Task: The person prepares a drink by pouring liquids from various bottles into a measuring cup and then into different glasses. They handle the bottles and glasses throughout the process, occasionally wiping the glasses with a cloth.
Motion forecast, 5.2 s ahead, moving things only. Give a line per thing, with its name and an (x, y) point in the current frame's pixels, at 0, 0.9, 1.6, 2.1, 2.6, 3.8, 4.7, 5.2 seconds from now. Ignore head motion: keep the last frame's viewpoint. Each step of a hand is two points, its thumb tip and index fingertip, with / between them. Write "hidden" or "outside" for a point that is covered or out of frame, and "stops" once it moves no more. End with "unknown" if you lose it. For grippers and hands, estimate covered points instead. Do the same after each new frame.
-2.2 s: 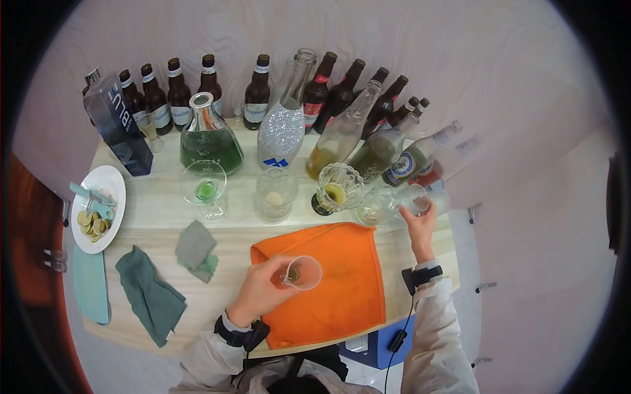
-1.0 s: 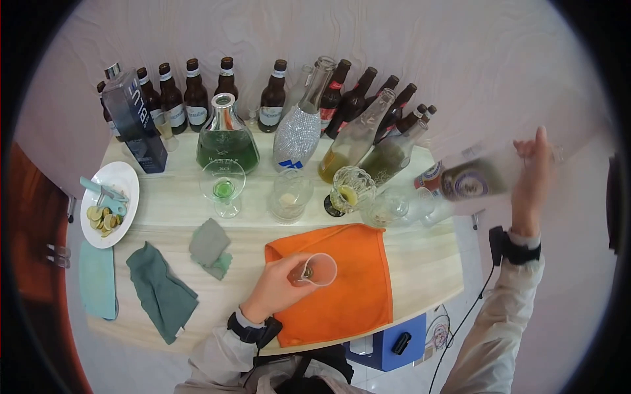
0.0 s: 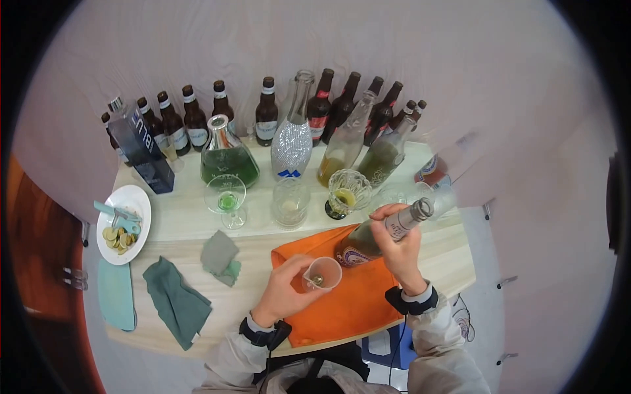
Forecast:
clear plastic measuring cup: (321, 275) (461, 222) (452, 199) (454, 196) (458, 193) (456, 190) (460, 187) (456, 195)
left hand: (328, 290)/(320, 265) (389, 265)/(382, 215) (384, 258)/(379, 213) stops
right hand: (371, 227)/(383, 212) (450, 243)/(469, 218) (466, 214)/(474, 182) (470, 208)/(475, 175) (476, 203)/(479, 170) (488, 197)/(472, 168) (488, 194)/(476, 163) (485, 203)/(478, 169)

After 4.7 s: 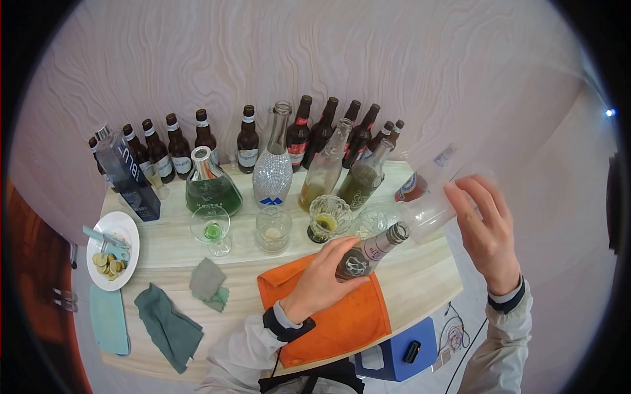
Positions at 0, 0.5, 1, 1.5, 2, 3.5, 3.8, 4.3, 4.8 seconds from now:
clear plastic measuring cup: (434, 210) (430, 217) (412, 273) (319, 312) (298, 289) stops
clear bottle with round blue label and greenish liquid: (366, 254) (367, 254) (365, 254) (361, 257) (361, 256) (400, 179) (394, 183) stops
cut-glass tumbler: (373, 222) (373, 222) (373, 222) (373, 222) (373, 222) (373, 222) (373, 222) (369, 224) (340, 267)
left hand: (366, 280)/(358, 238) (366, 280)/(358, 238) (366, 279)/(356, 237) (332, 326)/(324, 301) (309, 300)/(298, 282) stops
right hand: (463, 214)/(448, 187) (461, 222)/(451, 192) (395, 290)/(411, 268) (346, 328)/(360, 304) (351, 247)/(364, 235) (409, 158)/(414, 159) (389, 241)/(412, 221) (361, 235)/(386, 211) (343, 283)/(353, 243)

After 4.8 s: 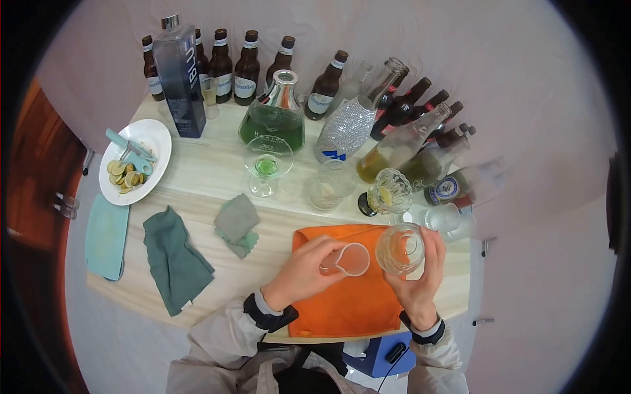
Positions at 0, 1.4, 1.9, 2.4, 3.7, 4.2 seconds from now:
cut-glass tumbler: (400, 249) (392, 244) (388, 246) (387, 246) (419, 211) (417, 209)
right hand: (389, 266)/(422, 230) (389, 265)/(374, 248) (386, 266)/(362, 254) (382, 269)/(364, 253) (407, 217)/(431, 207) (446, 152)/(464, 151)

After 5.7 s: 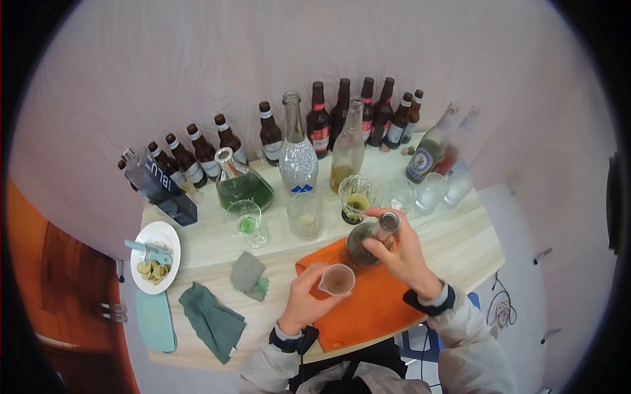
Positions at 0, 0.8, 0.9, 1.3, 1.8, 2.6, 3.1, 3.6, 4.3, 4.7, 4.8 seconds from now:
clear plastic measuring cup: (336, 281) (420, 220) (419, 210) (419, 205) (416, 204) (418, 198) (401, 210) (403, 209) (364, 297) (335, 279) (337, 281)
left hand: (347, 291)/(337, 271) (382, 266)/(363, 221) stops
right hand: (367, 244)/(378, 225) (427, 238)/(438, 210) (431, 229)/(438, 199) (440, 216)/(438, 187) (442, 210)/(437, 182) (446, 203)/(432, 176) (437, 208)/(416, 186) (439, 216)/(420, 187) (371, 312)/(382, 288) (383, 259)/(405, 222) (365, 245)/(382, 211)

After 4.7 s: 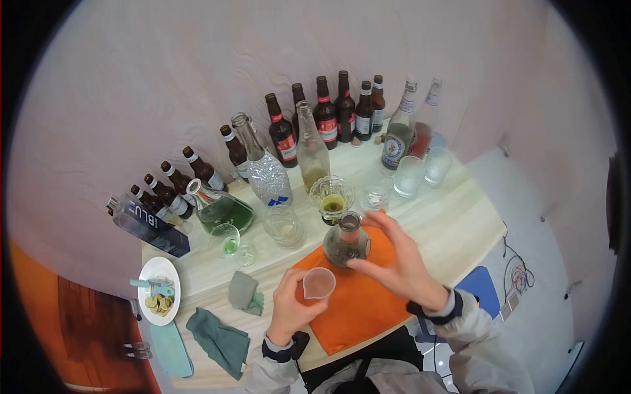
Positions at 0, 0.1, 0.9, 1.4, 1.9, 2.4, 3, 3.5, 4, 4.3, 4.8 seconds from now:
clear plastic measuring cup: (318, 285) (323, 285) (346, 279) (347, 286) (344, 281) (343, 274) stops
wide clear bottle of olive-green liquid: (347, 241) (345, 238) (361, 115) (357, 147) stops
patterned glass goblet with black base: (332, 199) (332, 199) (332, 199) (332, 199) (332, 199) (335, 199) (344, 246) (335, 258) (326, 259) stops
right hand: (354, 259)/(370, 217) (331, 249)/(343, 212) (359, 48)/(367, 60) (348, 102)/(352, 113) (369, 221)/(375, 192) (324, 217)/(343, 187) (341, 267)/(351, 218) (343, 269)/(333, 236) (341, 265)/(317, 259) (337, 270)/(314, 271) (338, 271)/(315, 271)

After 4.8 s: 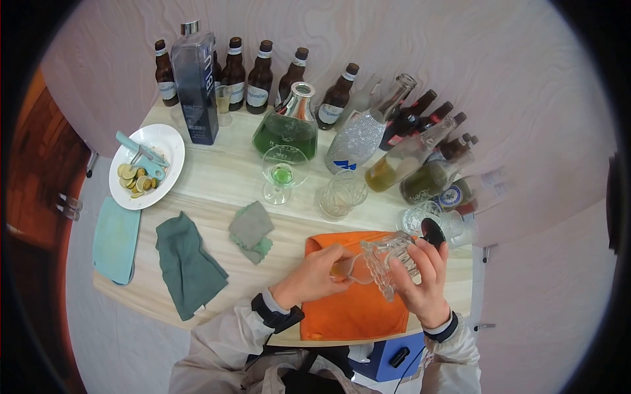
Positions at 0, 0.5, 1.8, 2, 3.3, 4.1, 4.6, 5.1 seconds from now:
clear plastic measuring cup: (355, 269) (356, 268) (343, 268) (334, 258) (417, 290) stops
patterned glass goblet with black base: (396, 259) (403, 261) (396, 203) stops
tall clear bottle of yellow liquid: (405, 158) (405, 158) (405, 158) (405, 158) (452, 126) (404, 216) (400, 216) (377, 237)
left hand: (347, 281)/(352, 257) (350, 282)/(352, 260) (348, 283)/(349, 259) (348, 283)/(350, 251) (499, 100)/(493, 84) (493, 216)/(488, 174) (474, 227)/(474, 179) (428, 253)/(432, 211)
right hand: (391, 272)/(386, 264) (380, 275)/(420, 247) (366, 271)/(394, 244) (350, 286)/(372, 254) (397, 325)/(420, 311) (227, 253)/(224, 229) (184, 320)/(180, 287) (342, 361)/(346, 345)

